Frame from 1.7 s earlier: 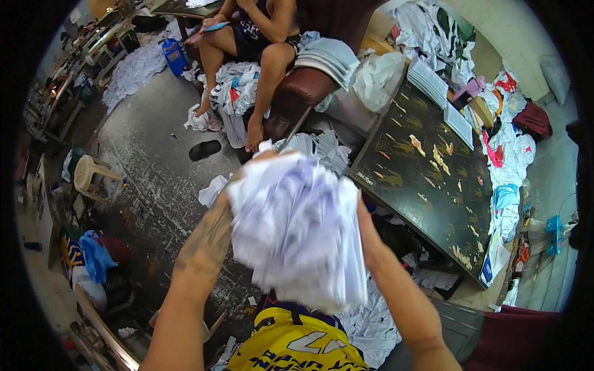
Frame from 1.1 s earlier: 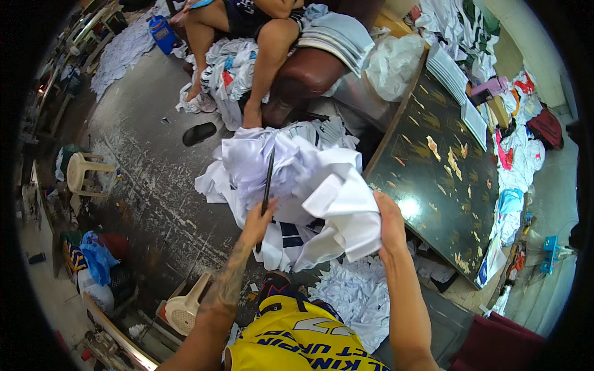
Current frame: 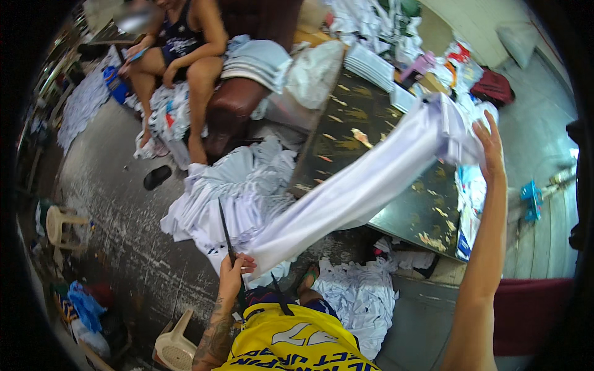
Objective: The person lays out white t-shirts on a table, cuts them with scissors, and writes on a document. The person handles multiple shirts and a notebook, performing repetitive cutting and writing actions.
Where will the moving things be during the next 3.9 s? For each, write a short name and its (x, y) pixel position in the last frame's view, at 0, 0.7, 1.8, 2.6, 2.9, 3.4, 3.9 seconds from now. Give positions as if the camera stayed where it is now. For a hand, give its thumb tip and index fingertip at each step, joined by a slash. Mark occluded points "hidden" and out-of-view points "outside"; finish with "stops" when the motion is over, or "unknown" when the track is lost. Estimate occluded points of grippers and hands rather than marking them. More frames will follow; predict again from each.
long white fabric sheet with navy jersey prints: (339, 195) (383, 183) (413, 185) (388, 182) (395, 176) (393, 171) (408, 182)
large green-handled scissors: (229, 246) (428, 239) (481, 235) hidden hidden hidden (436, 251)
left hand: (241, 254)/(245, 257) (347, 203)/(334, 181) (260, 139)/(264, 124) (286, 266)/(267, 244) (319, 171)/(302, 146) (373, 108)/(361, 87) (409, 258)/(409, 248)
right hand: (474, 128)/(482, 114) (425, 251)/(426, 246) (463, 180)/(461, 166) (434, 233)/(434, 211) (409, 262)/(415, 241) (440, 190)/(449, 175) (439, 255)/(443, 252)

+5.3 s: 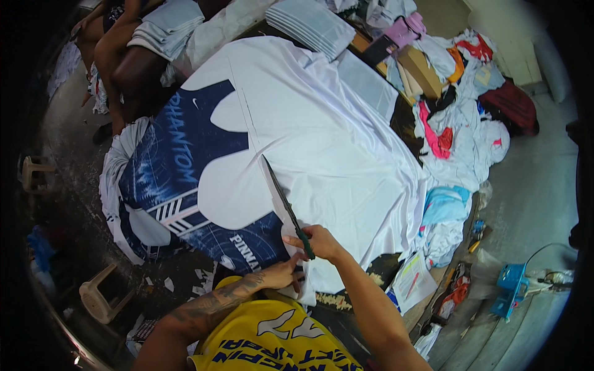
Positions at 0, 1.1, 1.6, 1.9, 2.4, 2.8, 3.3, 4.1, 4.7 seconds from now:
long white fabric sheet with navy jersey prints: (265, 167) (253, 164) (251, 199) (249, 225) (262, 187) (285, 197) (268, 184) (280, 176) (285, 186)
large green-handled scissors: (291, 213) (245, 91) (351, 184) (380, 284) (376, 291) stops
white fabric offcut: hidden hidden (352, 166) (359, 345) hidden hidden hidden hidden hidden
left hand: (301, 274)/(303, 264) (312, 304)/(310, 301) (345, 167)/(343, 132) (281, 289)/(295, 269) (288, 175)/(283, 138) (213, 89)/(203, 61) (129, 130)/(121, 111) (238, 99)/(215, 69) (178, 132)/(170, 107)
right hand: (282, 236)/(296, 244) (231, 99)/(253, 121) (328, 214)/(340, 222) (367, 287)/(372, 291) (356, 299)/(368, 294) (381, 245)/(392, 233) (291, 304)/(304, 283) (306, 260)/(325, 239) (303, 281)/(328, 262)

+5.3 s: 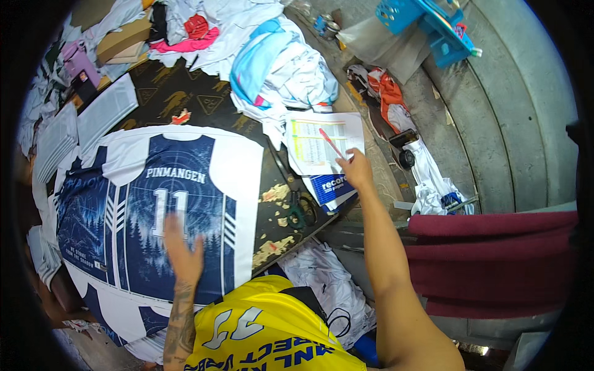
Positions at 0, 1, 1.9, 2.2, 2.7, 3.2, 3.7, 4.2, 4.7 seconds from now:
stapled printed order sheets: (325, 143) (318, 142) (330, 152) (328, 151) (328, 141) (327, 164) (329, 160) (324, 155) (324, 155)
red pen: (332, 145) (372, 197) (340, 185) (338, 183) (376, 174) (339, 188) (341, 182) (331, 180) (335, 175)
left hand: (194, 239)/(178, 221) (265, 141)/(264, 142) (312, 182)/(309, 157) (295, 150)/(283, 121) (311, 124)/(308, 109) (290, 146)/(282, 140) (305, 185)/(308, 163) (296, 173)/(296, 149) (298, 180)/(301, 158)
right hand: (335, 161)/(345, 158) (356, 182)/(363, 174) (332, 178)/(338, 167) (325, 176)/(333, 166) (355, 157)/(374, 143) (329, 176)/(337, 161) (328, 172)/(330, 161) (322, 170)/(320, 161) (325, 162)/(324, 155)

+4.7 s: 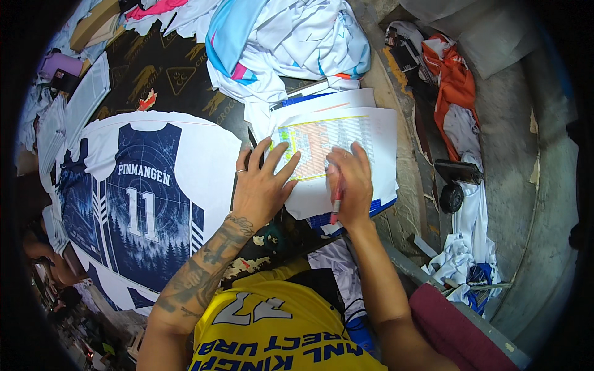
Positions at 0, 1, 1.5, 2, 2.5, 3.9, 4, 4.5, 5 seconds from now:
stapled printed order sheets: (334, 156) (312, 153) (349, 169) (348, 169) (352, 163) stops
red pen: (337, 199) (384, 247) (342, 205) (342, 203) (342, 202) (377, 161) (379, 162) (376, 167) (358, 173)
left hand: (291, 184)/(298, 157) (249, 153)/(245, 130) (307, 152)/(286, 133) (302, 148)/(282, 140) (296, 185)/(300, 158) (314, 179)/(318, 155) (314, 181)/(318, 156) (312, 188)/(313, 159) (300, 193)/(305, 164)
right hand: (332, 167)/(333, 156) (379, 195)/(392, 179) (333, 183)/(347, 164) (332, 181)/(346, 160) (335, 180)/(346, 160) (344, 146)/(342, 148) (342, 147)/(341, 149) (340, 150)/(338, 152) (324, 157)/(323, 156)

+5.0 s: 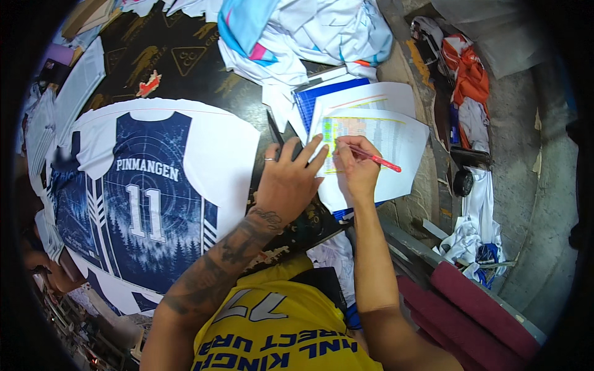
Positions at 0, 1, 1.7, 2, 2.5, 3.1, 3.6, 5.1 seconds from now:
long white fabric sheet with navy jersey prints: (139, 204) (139, 204) (142, 202) (128, 214) (124, 231) (136, 203) (133, 233) (138, 240)
large green-handled scissors: (280, 144) (280, 144) (280, 144) (280, 144) (280, 144) (280, 144) (326, 232) (205, 271)
red pen: (375, 159) (387, 184) (370, 171) (362, 165) stops
left hand: (318, 180)/(325, 149) (316, 178)/(323, 150) (108, 275)/(95, 278) (97, 243)/(84, 247) (88, 233)/(71, 232) (100, 243)/(84, 249) (237, 282)/(233, 279) (241, 292)/(237, 283)
right hand: (341, 143)/(340, 142) (347, 170)/(351, 176) (187, 268)/(176, 235) (201, 200)/(183, 167) (199, 250)/(200, 216) (276, 214)/(300, 185) (331, 266)/(341, 252) (223, 298)/(248, 278)

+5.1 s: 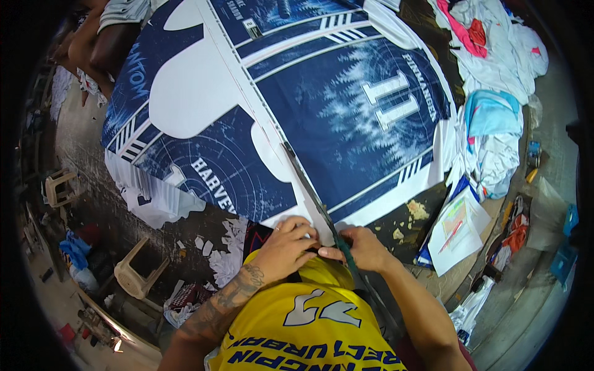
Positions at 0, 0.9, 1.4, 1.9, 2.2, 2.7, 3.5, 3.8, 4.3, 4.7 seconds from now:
long white fabric sheet with navy jersey prints: (269, 116) (245, 76) (246, 75) (251, 77) (221, 30) (187, 74) (147, 155) (156, 130) (156, 130) (107, 111)
large green-handled scissors: (323, 213) (264, 118) (240, 71) (212, 16) (203, 1) (239, 88) (248, 36) (421, 216) (472, 271) (472, 271)
navy Pinmangen 11 jersey panel: hidden hidden hidden hidden hidden (308, 54) (308, 54) (352, 93) (357, 223) hidden
left hand: (312, 256)/(316, 245) (313, 248)/(317, 241) (321, 253)/(327, 249) (324, 255)/(328, 259) (232, 72)/(229, 83) unknown
right hand: (316, 250)/(335, 249) (248, 150)/(285, 170) (215, 93)/(251, 117) (192, 35)/(221, 58) (193, 22)/(222, 50) (227, 106)/(262, 126) (248, 88)/(284, 103) (396, 236)/(406, 238) (385, 178)/(395, 159) (235, 214)/(230, 182)

